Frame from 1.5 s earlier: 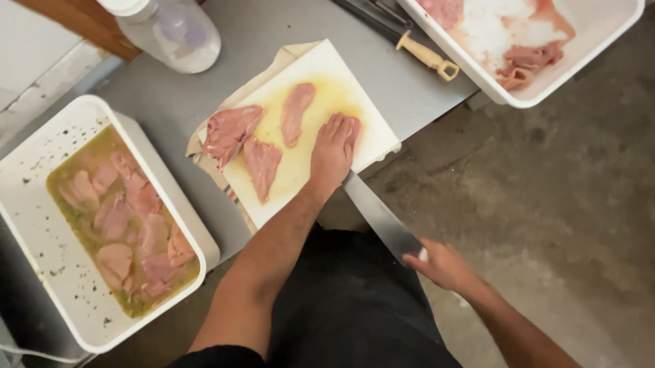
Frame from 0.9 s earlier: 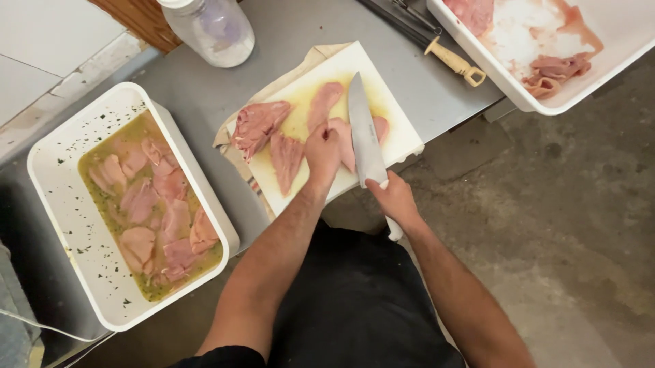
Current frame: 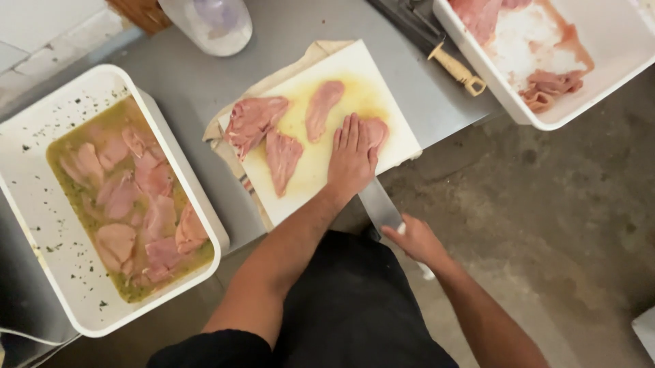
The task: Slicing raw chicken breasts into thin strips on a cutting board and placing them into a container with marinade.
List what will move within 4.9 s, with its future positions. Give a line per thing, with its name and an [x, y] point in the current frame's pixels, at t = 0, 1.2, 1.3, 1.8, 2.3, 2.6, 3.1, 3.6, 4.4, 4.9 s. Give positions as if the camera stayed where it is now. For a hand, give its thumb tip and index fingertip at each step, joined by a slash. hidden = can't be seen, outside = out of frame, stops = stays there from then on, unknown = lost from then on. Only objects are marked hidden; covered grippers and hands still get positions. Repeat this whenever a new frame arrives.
large white-handled knife: [385, 213] [380, 217] [388, 231] [418, 213] [428, 186] [438, 204] [423, 166] [386, 153] [377, 179] [371, 188]
butterflied chicken breast piece: [368, 137] [361, 141] [361, 141] [361, 141] [362, 144] [358, 147] [371, 130] [356, 143] stops
thin chicken slice: hidden [320, 150] [315, 141] [311, 115] [315, 111] stops
left hand: [373, 146]/[362, 121] [316, 141]/[318, 134] [313, 135]/[317, 129] [298, 150]/[320, 136] [375, 142]/[388, 131] [367, 144]/[372, 145] [368, 135]/[359, 130] [370, 159]/[353, 128] [376, 169]/[355, 128] [379, 173]/[355, 126]
right hand: [376, 227]/[395, 226] [389, 242]/[404, 246] [395, 258]/[411, 261] [413, 240]/[422, 246] [422, 215]/[427, 228] [429, 234]/[435, 249] [415, 193]/[419, 209] [379, 171]/[386, 181] [368, 197]/[375, 209] [361, 211]/[368, 223]

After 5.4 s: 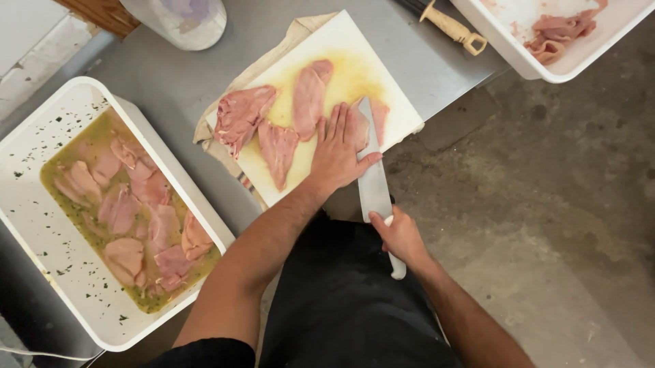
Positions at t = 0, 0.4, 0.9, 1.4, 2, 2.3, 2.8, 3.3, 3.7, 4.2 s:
large white-handled knife: [376, 191] [377, 203] [401, 235] [383, 192] [370, 199] [366, 204] [366, 233] [374, 207] [425, 242] [458, 230]
butterflied chicken breast piece: [362, 125] [361, 125] [363, 123] [357, 127] [362, 125] [363, 124] [359, 124] [359, 124] [355, 124] [322, 90]
thin chicken slice: [308, 101] [308, 101] [308, 101] [308, 101] [308, 101] [308, 101] [308, 101] [308, 101] [308, 101] [309, 118]
left hand: [383, 158]/[351, 111] [379, 154]/[351, 112] [365, 134]/[353, 117] [336, 129]/[332, 135] [337, 130]/[335, 133] [334, 126]/[332, 127] [329, 127]/[327, 130] [326, 132]/[327, 124] [348, 151]/[360, 146] [310, 93]/[305, 95]
right hand: [369, 215]/[381, 220] [375, 226]/[387, 225] [409, 260]/[416, 257] [381, 210]/[391, 224] [364, 221]/[376, 232] [362, 225]/[373, 234] [370, 257]/[379, 260] [378, 231]/[381, 234] [428, 266]/[429, 273] [460, 257]/[470, 273]

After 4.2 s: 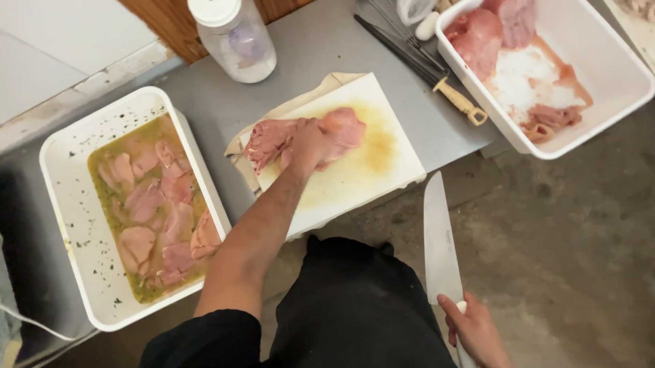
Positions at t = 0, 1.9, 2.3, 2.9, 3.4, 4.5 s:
large white-handled knife: [443, 271] [378, 216] [382, 221] [390, 231] [457, 256] [383, 171]
butterflied chicken breast piece: [341, 130] [117, 163] [140, 152] stops
thin chicken slice: [325, 149] [85, 176] [103, 184] [120, 205] stops
triangular chicken piece: [288, 156] [288, 156] [288, 156] [293, 175] [320, 166] [359, 158]
left hand: [330, 128]/[325, 130] [74, 166]/[87, 163] [83, 185]/[92, 189] [266, 171]/[273, 172] [324, 159]/[323, 171] [378, 170]/[361, 142]
right hand: [442, 296]/[450, 315] [377, 252]/[392, 252] unknown

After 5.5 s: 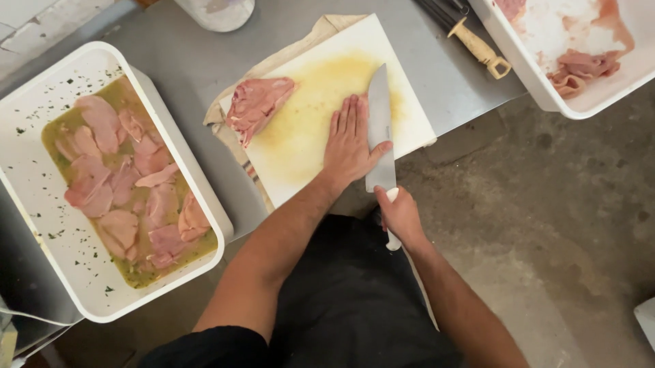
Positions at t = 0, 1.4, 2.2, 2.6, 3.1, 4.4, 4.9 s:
large white-handled knife: [381, 162] [392, 230] [384, 166] [379, 170] [378, 155] [381, 193] [383, 212]
left hand: [392, 147]/[361, 103] [379, 133]/[364, 104] [361, 118]/[355, 115] [358, 123]/[355, 109] [370, 127]/[361, 103] [387, 140]/[361, 100] [378, 134]/[361, 102]
right hand: [377, 189]/[384, 206] [397, 255]/[413, 264] [379, 193]/[386, 211] [377, 199]/[382, 216] [372, 182]/[378, 198] [379, 220]/[393, 231] [385, 240]/[400, 249]

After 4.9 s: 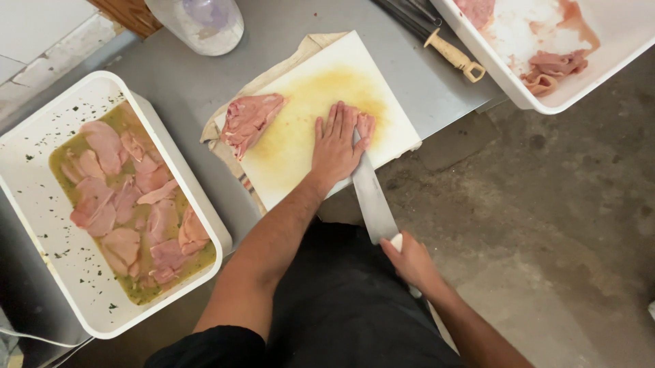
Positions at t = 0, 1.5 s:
large white-handled knife: [377, 213] [424, 227]
left hand: [367, 139]/[348, 109] [334, 119]/[331, 114]
right hand: [380, 239]/[396, 248] [431, 253]/[437, 266]

